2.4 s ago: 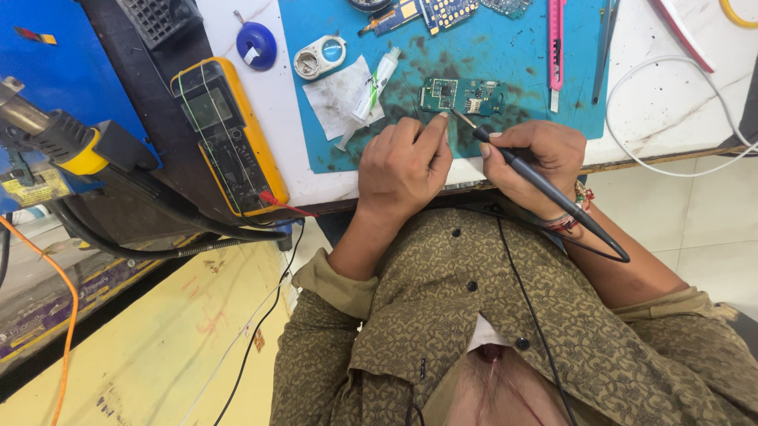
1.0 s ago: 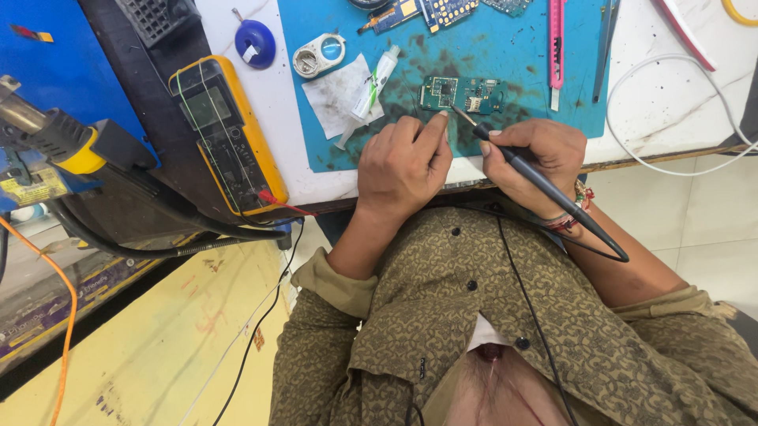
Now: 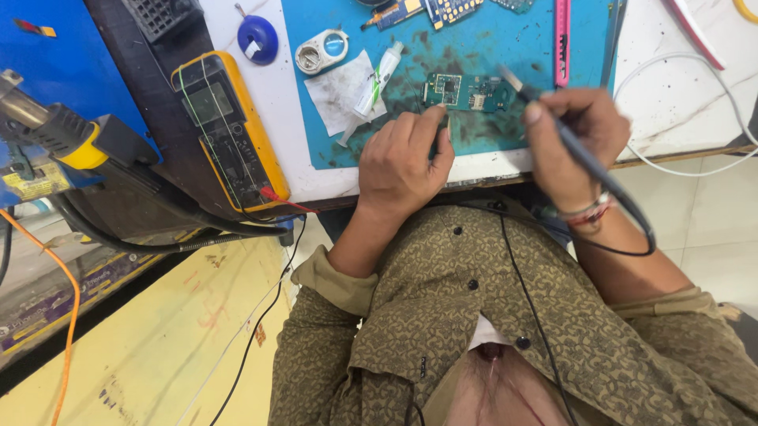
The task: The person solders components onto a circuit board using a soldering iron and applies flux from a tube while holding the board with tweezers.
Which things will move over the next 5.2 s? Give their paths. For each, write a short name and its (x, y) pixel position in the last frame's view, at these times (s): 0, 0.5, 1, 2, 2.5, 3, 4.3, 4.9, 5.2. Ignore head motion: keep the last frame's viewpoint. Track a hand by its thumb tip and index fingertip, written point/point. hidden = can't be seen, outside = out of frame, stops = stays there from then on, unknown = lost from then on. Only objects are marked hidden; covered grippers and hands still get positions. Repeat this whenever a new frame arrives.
black soldering iron: (576, 148) (538, 174) (569, 177) (543, 180) stops
left hand: (444, 131)/(439, 108) (431, 129)/(435, 65) (446, 126)/(434, 76) (445, 130)/(439, 81) stops
right hand: (535, 104)/(549, 103) (520, 147)/(512, 126) (516, 127)/(517, 118) (490, 139)/(504, 133) (489, 140)/(502, 134) (488, 142)/(499, 135) (492, 139)/(505, 133) (488, 143)/(501, 138) (487, 144)/(500, 138)

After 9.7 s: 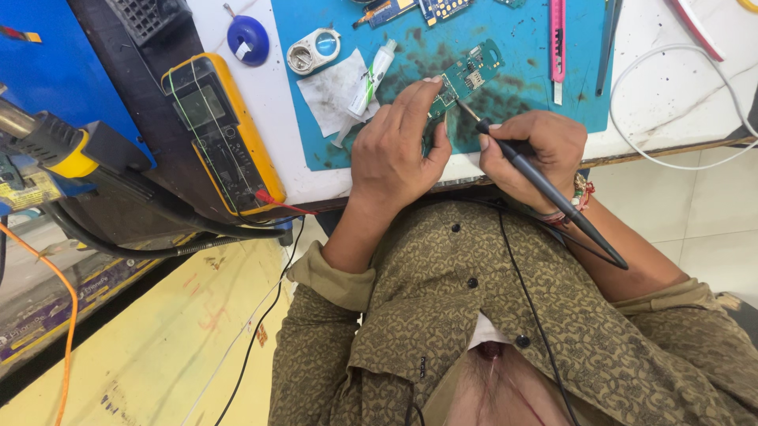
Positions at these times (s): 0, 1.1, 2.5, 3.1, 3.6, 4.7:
green circuit board: (463, 82) (463, 82) (463, 82) (465, 84) (458, 107) (465, 107)

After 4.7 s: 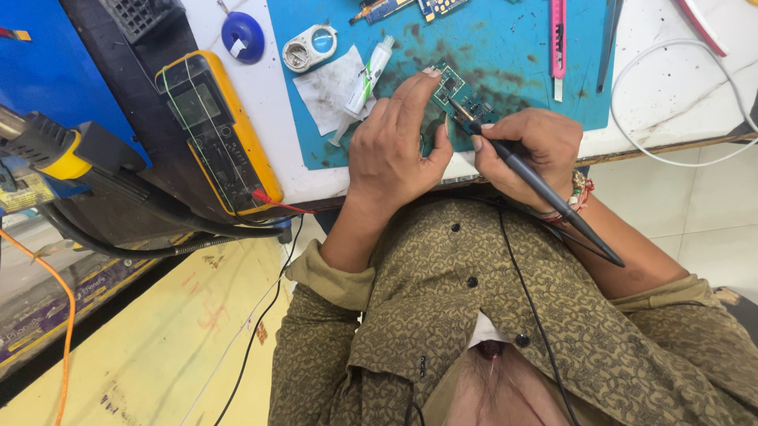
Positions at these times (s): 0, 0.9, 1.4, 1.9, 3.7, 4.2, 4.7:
black soldering iron: (533, 180) (534, 179) (543, 179) (579, 135) (363, 183) (365, 180) (368, 175)
green circuit board: (461, 102) (460, 100) (458, 100) (449, 104) (446, 95) stops
left hand: (442, 127)/(433, 72) (441, 125)/(433, 71) (437, 126)/(429, 71) (429, 131)/(424, 87) (376, 157)/(359, 150) (379, 153)/(363, 146) (380, 150)/(364, 142)
right hand: (476, 140)/(492, 130) (477, 139)/(491, 131) (492, 135)/(506, 131) (510, 92)/(524, 91) unknown

